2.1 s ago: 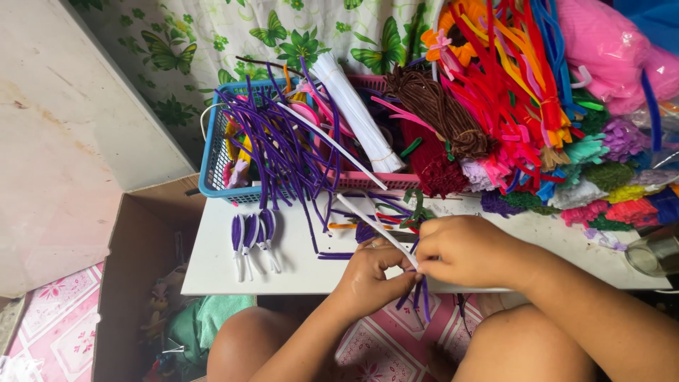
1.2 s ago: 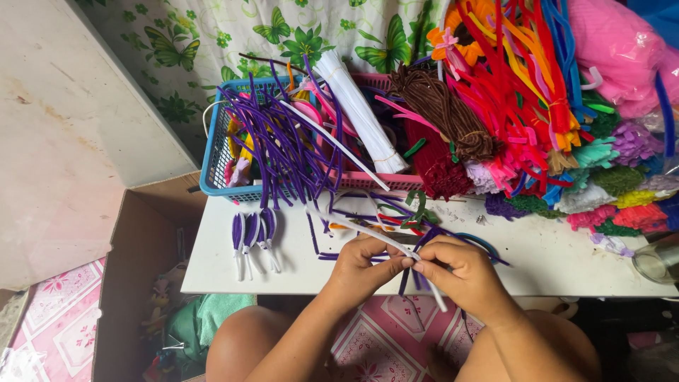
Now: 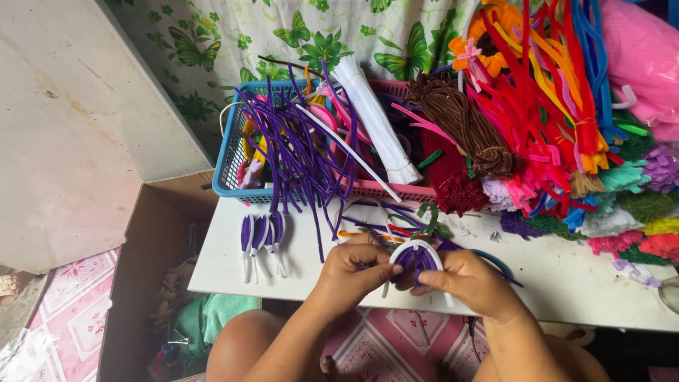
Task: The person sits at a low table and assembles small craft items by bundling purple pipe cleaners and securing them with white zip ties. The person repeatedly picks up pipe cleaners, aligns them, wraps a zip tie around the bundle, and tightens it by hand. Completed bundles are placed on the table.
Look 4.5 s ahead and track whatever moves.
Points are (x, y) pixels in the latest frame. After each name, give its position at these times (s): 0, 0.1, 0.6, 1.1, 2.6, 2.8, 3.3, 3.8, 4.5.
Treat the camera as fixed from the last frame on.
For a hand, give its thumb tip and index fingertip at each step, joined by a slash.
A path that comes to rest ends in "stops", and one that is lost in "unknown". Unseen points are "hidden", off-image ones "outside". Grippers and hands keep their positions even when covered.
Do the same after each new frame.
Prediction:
purple and white pipe cleaner petal: (416, 261) (416, 261) (424, 263) (403, 290) (404, 323) (405, 322) (404, 319) (403, 309) (404, 296)
left hand: (401, 268)/(393, 273) (402, 268)/(395, 270) (406, 272)/(410, 284) (432, 308)/(444, 313) (427, 323)/(435, 332) (432, 326)/(437, 336) (432, 319)/(437, 328) (423, 294)/(424, 297) (423, 279)/(426, 289)
right hand: (421, 275)/(406, 277) (411, 282)/(395, 279) (397, 293)/(384, 307) (383, 330)/(378, 342) (430, 314)/(413, 298) (429, 309)/(420, 292) (426, 302)/(432, 298) (423, 287)/(440, 297) (452, 260)/(442, 257)

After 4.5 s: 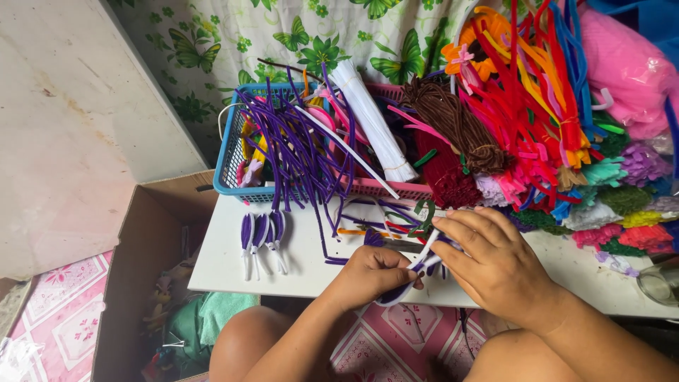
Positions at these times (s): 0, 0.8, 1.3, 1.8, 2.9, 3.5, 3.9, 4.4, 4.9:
purple and white pipe cleaner petal: (400, 289) (428, 266) (441, 285) (422, 272) (423, 287) (396, 250) (408, 266) (410, 287) (399, 258)
left hand: (417, 272)/(421, 282) (418, 275)/(412, 280) (423, 288)/(417, 289) (415, 279)/(404, 286) (410, 293)/(411, 296) (410, 264)/(409, 259) (415, 280)/(404, 290) (424, 287)/(423, 296) (408, 256)/(409, 259)
right hand: (445, 253)/(435, 250) (438, 282)/(438, 283) (429, 268)/(433, 267) (431, 263)/(428, 265) (433, 288)/(434, 289) (411, 285)/(417, 288) (414, 253)/(416, 248) (427, 266)/(414, 265) (422, 259)/(409, 243)

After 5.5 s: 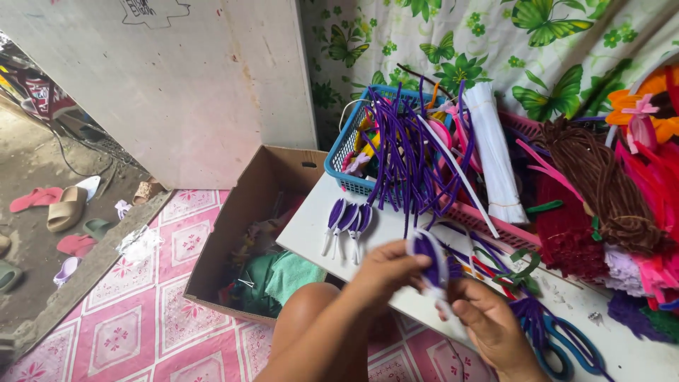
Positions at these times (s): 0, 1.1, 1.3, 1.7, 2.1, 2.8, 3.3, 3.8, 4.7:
purple and white pipe cleaner petal: (430, 260) (356, 218) stops
bunch of long purple pipe cleaners: hidden (433, 277) (445, 287) (479, 256) (499, 247) (476, 233) (456, 243) (444, 249) (440, 262)
left hand: (425, 260)/(427, 259) (438, 247)/(453, 242) (433, 242)/(437, 239) (388, 217)/(394, 214) (391, 208)/(395, 203) (471, 277)/(462, 280) (477, 292)/(470, 288) (476, 306)/(483, 296) (425, 243)/(434, 238)
right hand: (457, 302)/(443, 287) (438, 270)/(431, 277) (470, 290)/(464, 293) (579, 308)/(574, 316) (624, 308)/(620, 296) (490, 295)/(485, 289) (475, 306)/(478, 309) (478, 306)/(467, 312) (479, 310)/(480, 321)

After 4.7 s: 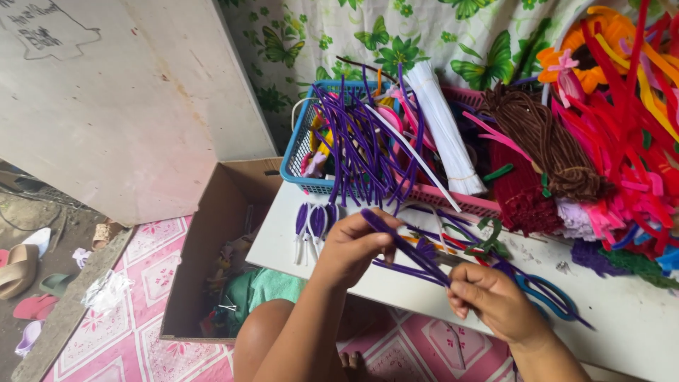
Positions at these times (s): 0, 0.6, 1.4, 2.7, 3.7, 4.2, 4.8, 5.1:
bunch of long purple pipe cleaners: (405, 248) (400, 244) (429, 269) (429, 283) (442, 275) (430, 264) (432, 250) (439, 246)
left hand: (386, 234)/(394, 227) (390, 230)/(393, 224) (422, 253)/(418, 253) (429, 276)/(429, 273) (434, 261)/(430, 261) (432, 241)/(423, 251) (429, 235)/(427, 240) (455, 247)/(469, 251)
right hand: (452, 286)/(455, 295) (424, 276)/(426, 273) (445, 281)/(442, 274) (435, 296)/(442, 311) (445, 268)/(452, 275) (435, 253)/(422, 248) (418, 259)/(408, 270) (432, 263)/(418, 277)

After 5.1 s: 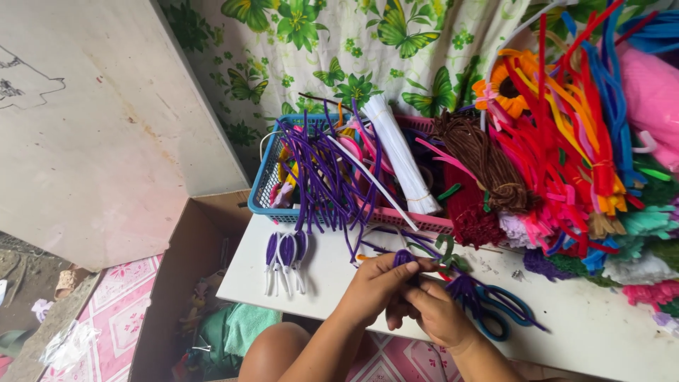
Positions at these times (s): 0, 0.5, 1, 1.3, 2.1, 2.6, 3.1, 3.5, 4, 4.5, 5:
bunch of long purple pipe cleaners: (404, 265) (398, 297) (372, 247) (351, 226) (353, 239) (326, 224) (379, 258) (404, 283) (403, 287) (416, 298) (419, 336)
white pipe cleaner: (376, 181) (376, 181) (375, 171) (380, 155) (389, 271) (373, 253) (415, 301) (407, 308) (403, 303) (421, 285) (432, 306)
left hand: (416, 264)/(431, 267) (410, 293)/(416, 300) (380, 242)/(380, 257) (359, 223)/(372, 222) (362, 242)/(377, 231) (333, 232)/(345, 217) (379, 262)/(386, 248) (398, 286)/(394, 284) (398, 289)/(395, 289) (412, 306)/(402, 308) (425, 339)/(433, 354)
right hand: (400, 282)/(388, 297) (409, 279)/(406, 278) (363, 159)/(365, 158) (397, 174)/(395, 178) (397, 276)/(396, 274) (451, 316)/(447, 301) (466, 263)/(454, 254) (401, 259)/(393, 248) (396, 262)/(390, 251) (443, 225)/(437, 223) (430, 267)/(422, 248)

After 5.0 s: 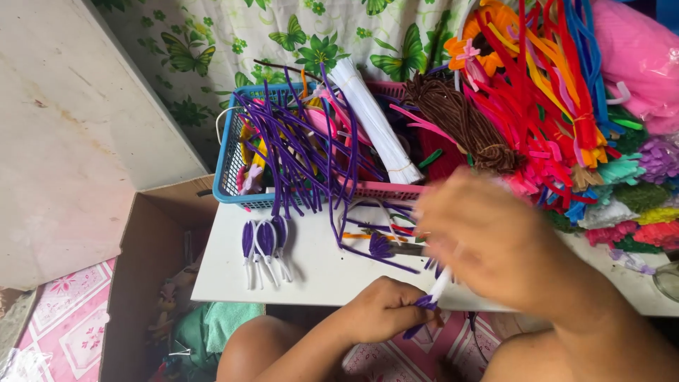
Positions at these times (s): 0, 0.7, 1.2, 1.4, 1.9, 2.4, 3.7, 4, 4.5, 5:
bunch of long purple pipe cleaners: (421, 312) (412, 308) (407, 301) (405, 300) (401, 314) (421, 282) (406, 278) (406, 281) (404, 280) (421, 271)
white pipe cleaner: (440, 284) hidden hidden hidden (437, 316) (428, 266) (408, 261) (407, 259) (414, 254) (420, 250)
left hand: (427, 314)/(437, 328) (424, 308)/(424, 307) (420, 295)/(420, 296) (415, 292)/(410, 299) (416, 301)/(419, 302) (414, 283)/(416, 284) (406, 266)/(398, 268) (405, 260)/(401, 265) (397, 270)/(388, 274) (410, 283)/(401, 284)
right hand: (439, 246)/(427, 226) (427, 296)/(429, 294) (425, 292)/(438, 292) (427, 295)/(433, 291) (430, 297)/(439, 298) (431, 279)/(439, 288) (420, 269)/(417, 270) (413, 269)/(410, 265) (419, 273)/(418, 279) (431, 255)/(429, 255)

